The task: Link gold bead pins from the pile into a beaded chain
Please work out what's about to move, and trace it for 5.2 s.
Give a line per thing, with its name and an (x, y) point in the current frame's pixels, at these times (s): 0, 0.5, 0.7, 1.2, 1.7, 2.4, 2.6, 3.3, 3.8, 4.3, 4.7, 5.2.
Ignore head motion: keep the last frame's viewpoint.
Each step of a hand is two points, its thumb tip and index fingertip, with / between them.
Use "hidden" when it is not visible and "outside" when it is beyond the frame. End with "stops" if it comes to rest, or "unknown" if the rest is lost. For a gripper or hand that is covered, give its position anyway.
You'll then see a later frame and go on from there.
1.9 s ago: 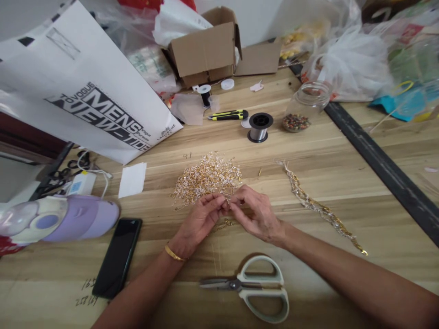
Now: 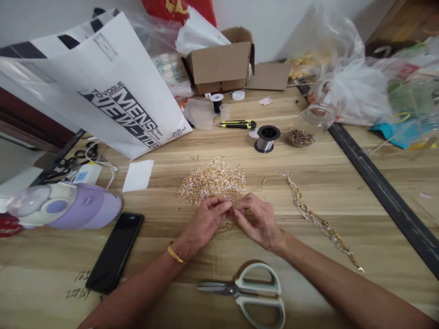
left hand: (234, 205)/(231, 208) (227, 201)/(227, 202) (226, 201)/(226, 201) (226, 200)/(225, 201) (226, 200)/(225, 202) (231, 205)/(229, 207) stops

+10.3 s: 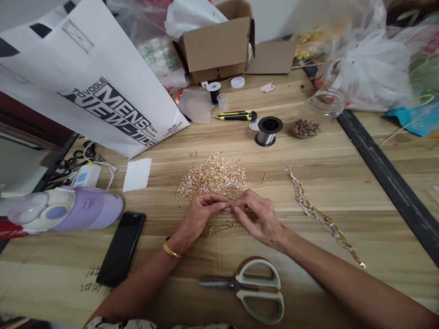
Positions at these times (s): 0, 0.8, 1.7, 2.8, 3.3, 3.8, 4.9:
right hand: (236, 210)/(233, 211) (235, 209)/(233, 211) (235, 208)/(231, 210) (235, 206)/(230, 208) (235, 206)/(230, 208) (234, 206)/(230, 209) (233, 207)/(228, 205)

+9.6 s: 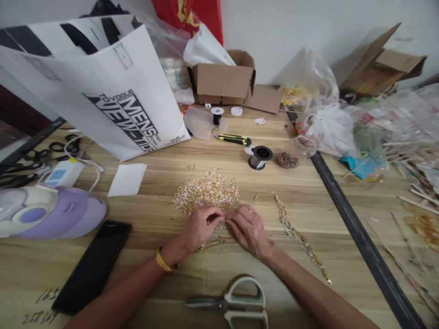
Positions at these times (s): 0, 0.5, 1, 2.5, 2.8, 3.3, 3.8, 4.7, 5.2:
left hand: (222, 217)/(222, 221) (222, 217)/(223, 221) (213, 207)/(213, 211) (213, 214)/(211, 218) (211, 209)/(209, 213) (209, 208)/(212, 210) (210, 209)/(213, 210) (215, 222)/(213, 226) (214, 221)/(211, 226)
right hand: (229, 221)/(225, 221) (229, 221)/(225, 222) (234, 213)/(232, 215) stops

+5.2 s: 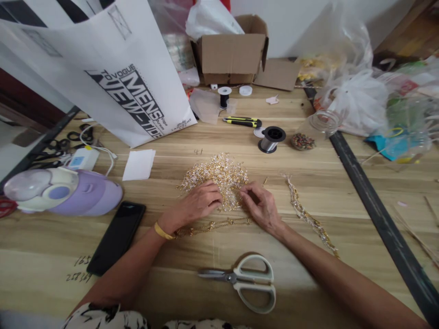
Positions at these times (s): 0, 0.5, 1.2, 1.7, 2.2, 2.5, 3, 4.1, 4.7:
left hand: (222, 203)/(220, 207) (221, 200)/(223, 202) (222, 203)/(218, 207) (222, 203)/(218, 208) (225, 201)/(227, 203) (230, 201)/(231, 202) stops
right hand: (243, 194)/(241, 196) (242, 194)/(241, 196) (242, 194)/(241, 196) (242, 194)/(241, 197) (242, 196)/(240, 198) (239, 204)/(236, 204) stops

